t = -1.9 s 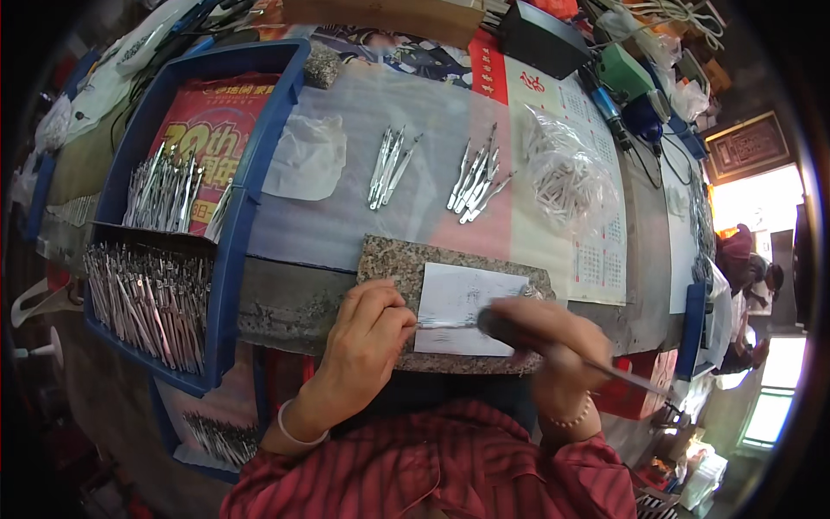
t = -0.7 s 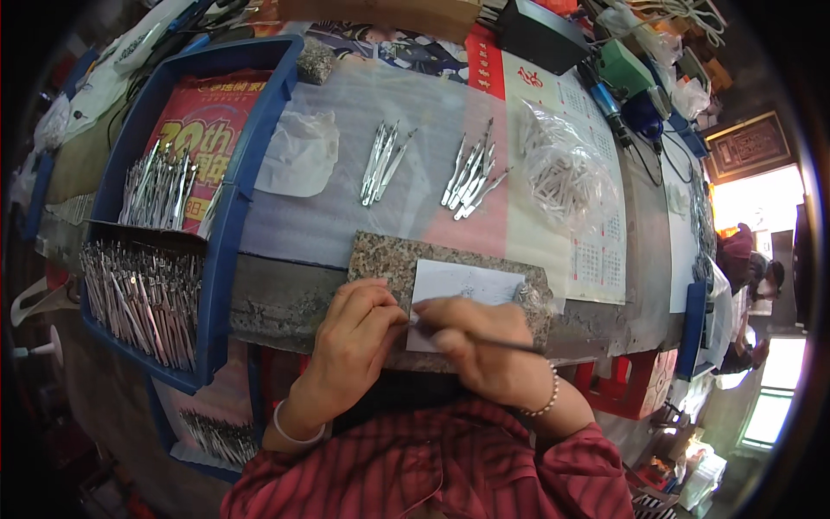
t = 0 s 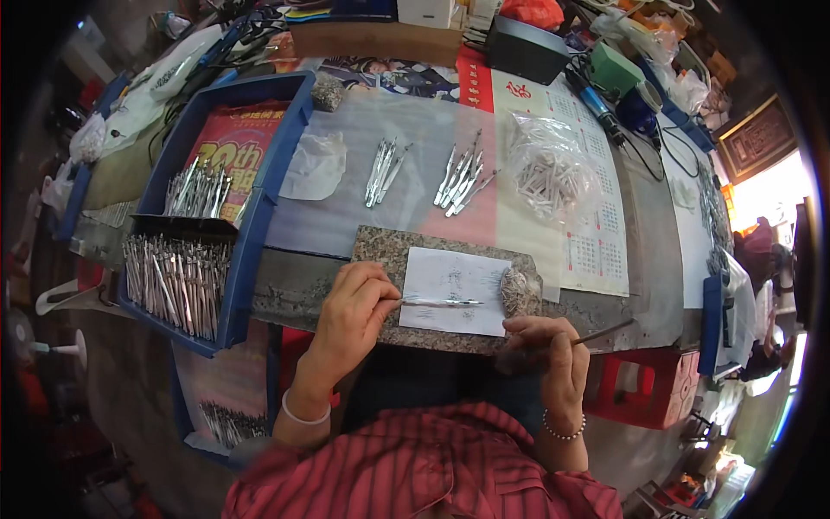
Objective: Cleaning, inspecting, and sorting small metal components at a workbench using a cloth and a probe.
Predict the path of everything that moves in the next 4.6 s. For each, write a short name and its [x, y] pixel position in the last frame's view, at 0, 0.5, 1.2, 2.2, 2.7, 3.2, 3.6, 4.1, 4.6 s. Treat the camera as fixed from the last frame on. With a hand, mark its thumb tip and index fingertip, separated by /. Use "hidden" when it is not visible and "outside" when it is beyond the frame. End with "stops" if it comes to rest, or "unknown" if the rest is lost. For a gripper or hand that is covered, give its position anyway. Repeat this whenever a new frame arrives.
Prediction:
dark-handled metal probe: [568, 345] [538, 339] [536, 348] [362, 138] [352, 127] [408, 161] [495, 344] [489, 338] [489, 352]
white wiping cloth: [313, 165] [313, 165] [313, 165] [313, 165] [308, 158] [312, 193] [424, 333] [472, 360] [474, 340]
slim silver metal component: [438, 302] [438, 302] [436, 298] [343, 321] [290, 252] [320, 237] [426, 299] [458, 383] [462, 382]
left hand: [393, 302]/[392, 296] [395, 301]/[391, 294] [384, 306]/[380, 298] [322, 351]/[333, 327] [294, 302]/[300, 280] [325, 295]/[332, 270] [405, 363]/[411, 329] [451, 390]/[460, 370] [449, 387]/[461, 369]
right hand: [560, 334]/[522, 334] [509, 336]/[496, 339] [501, 346]/[494, 346] [349, 153]/[364, 155] [332, 148]/[342, 145] [383, 187]/[383, 181] [440, 368]/[443, 349] [471, 383]/[474, 370] [476, 375]/[479, 362]

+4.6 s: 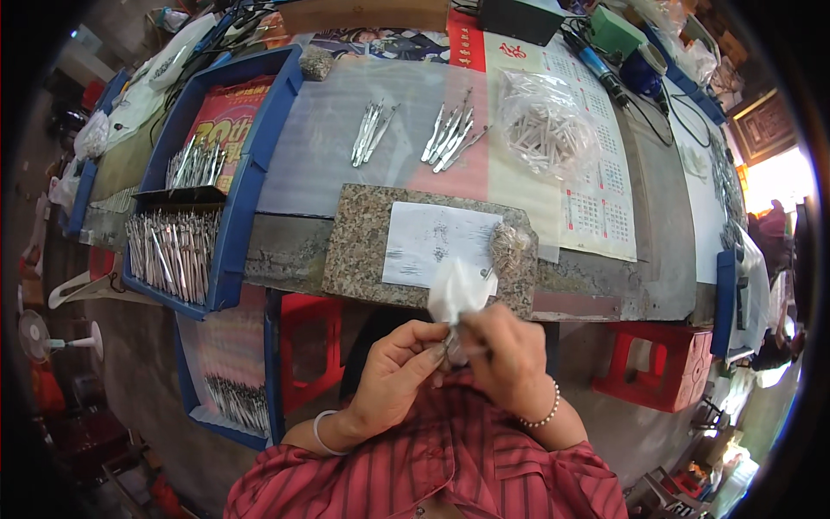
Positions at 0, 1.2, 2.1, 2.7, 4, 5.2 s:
dark-handled metal probe: [477, 311] [455, 277] [551, 313] [444, 283] [532, 315] [496, 279]
white wiping cloth: [456, 296] [432, 290] [457, 307] [417, 290] [447, 343] [371, 293]
slim silver metal component: [449, 344] [425, 338] [432, 288] [416, 319] [348, 134] hidden
left hand: [435, 350]/[448, 330] [417, 332]/[434, 318] [402, 333]/[423, 308] [403, 328]/[418, 301] [335, 159]/[336, 146] [355, 310]/[364, 291]
right hand: [465, 337]/[465, 322] [440, 333]/[439, 319] [489, 303]/[499, 299] [429, 314]/[431, 300] [472, 333]/[480, 325] [430, 312]/[452, 233]

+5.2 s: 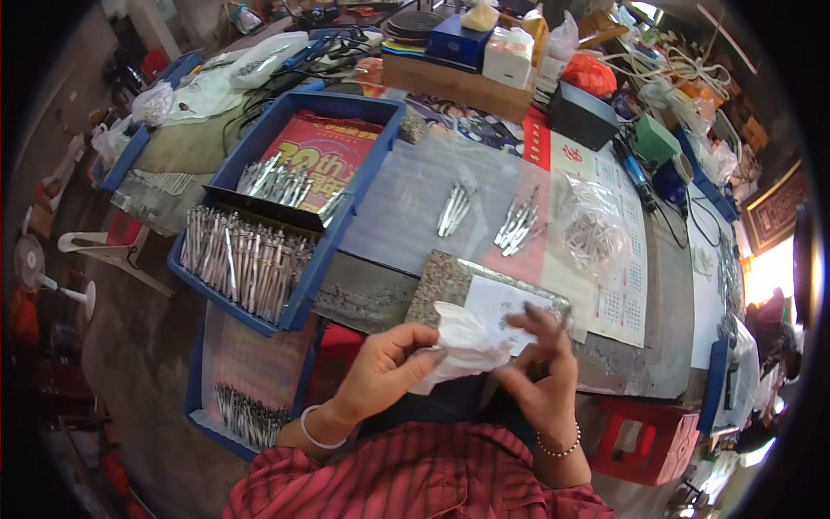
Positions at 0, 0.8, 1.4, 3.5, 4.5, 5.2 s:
dark-handled metal probe: [551, 348] [405, 179] [390, 168] [682, 477] [577, 234] [589, 330]
white wiping cloth: [460, 346] [391, 232] [370, 223] [375, 213] stops
slim silver metal component: hidden hidden hidden [497, 187] [474, 397] [505, 413]
left hand: [436, 358]/[444, 343] [353, 195]/[348, 176] [346, 190]/[345, 174] [490, 207]/[480, 204] [458, 390]/[464, 382] [525, 359]/[524, 363]
right hand: [495, 368]/[524, 309] [399, 199]/[398, 201] [385, 183]/[386, 181] unknown

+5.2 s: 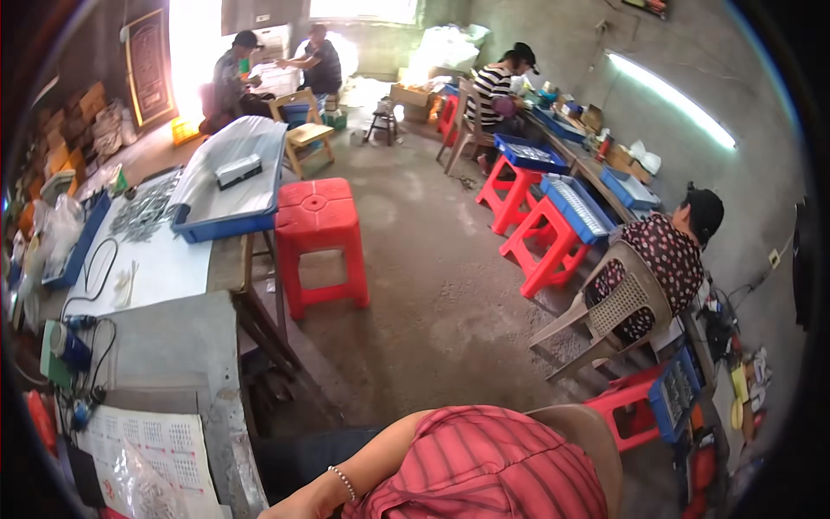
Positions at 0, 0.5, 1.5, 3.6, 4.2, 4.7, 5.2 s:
dark-handled metal probe: [217, 517] [276, 512] outside outside outside outside outside

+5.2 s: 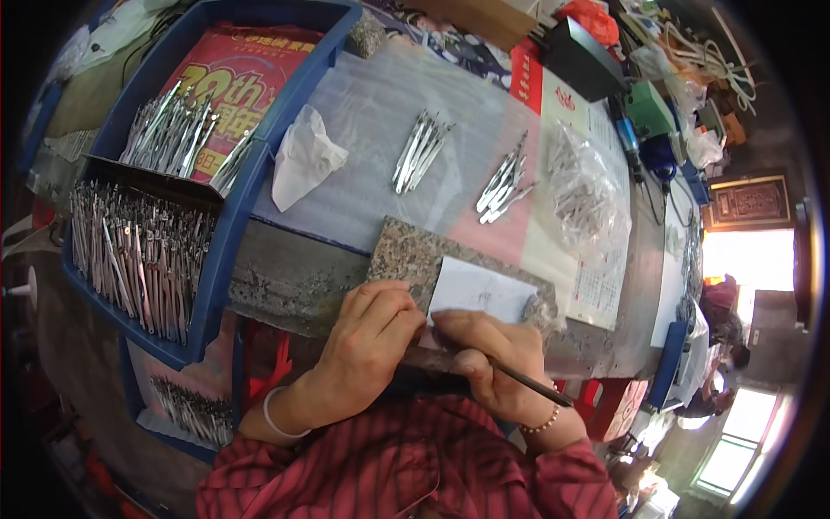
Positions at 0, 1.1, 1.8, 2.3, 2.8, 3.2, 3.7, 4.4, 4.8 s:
dark-handled metal probe: [503, 368] [559, 369] [549, 386] hidden hidden hidden [567, 361] [473, 338] [430, 344]
slim silver metal component: [429, 326] [448, 329] [413, 166] hidden hidden hidden hidden hidden hidden
black device with cable: hidden hidden hidden [358, 506] [358, 506] [358, 506] [339, 490] [349, 484] [348, 483]
left hand: [411, 334]/[421, 321] [405, 324]/[407, 320] [394, 172]/[391, 172] [665, 253]/[654, 253] [751, 265]/[736, 248] [550, 383]/[542, 353] [360, 474]/[348, 474] [368, 466]/[362, 473] [371, 471]/[367, 476]
right hand: [445, 357]/[450, 332] [530, 372]/[506, 376] [509, 402]/[496, 398] [576, 384]/[563, 388] [526, 424]/[516, 412] [498, 429]/[490, 414] [548, 393]/[532, 386] [457, 373]/[453, 361] [416, 373]/[421, 362]

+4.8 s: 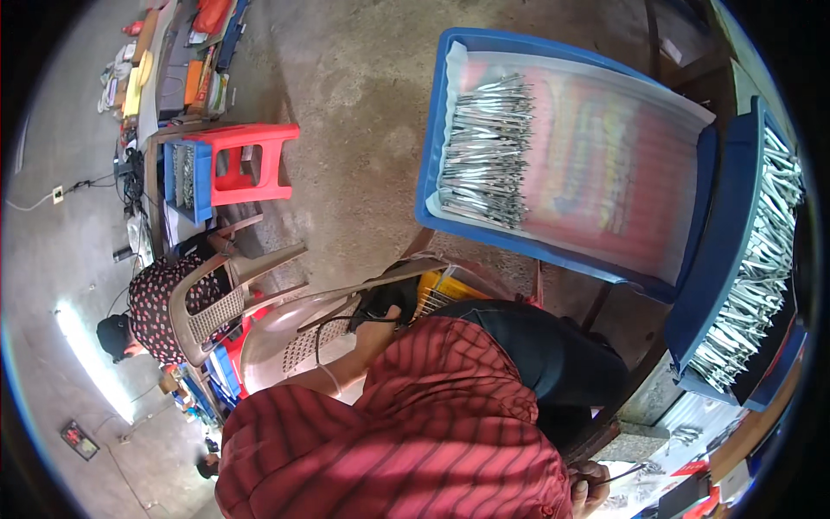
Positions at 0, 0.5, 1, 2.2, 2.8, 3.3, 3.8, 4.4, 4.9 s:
dark-handled metal probe: [607, 480] [617, 475] [598, 478] [508, 516] [526, 503] [527, 496] [527, 497] [528, 500] outside
slim silver metal component: hidden hidden hidden [645, 499] [667, 447] hidden hidden hidden hidden
slim silver metal component: hidden hidden hidden hidden hidden hidden hidden [670, 468] [538, 502]
left hand: [404, 325]/[393, 316] [405, 318]/[396, 314] [397, 318]/[391, 311] [578, 486]/[583, 484] [668, 426]/[680, 421] [687, 425]/[691, 423] [676, 454]/[681, 449] [669, 472]/[673, 466] [538, 497]/[543, 499]
right hand: [589, 469]/[586, 458] [594, 473]/[595, 460] [575, 475]/[576, 463] [516, 504]/[517, 503] [533, 492]/[531, 489] [535, 484]/[534, 482] [534, 486]/[533, 483] [534, 489]/[534, 486] outside

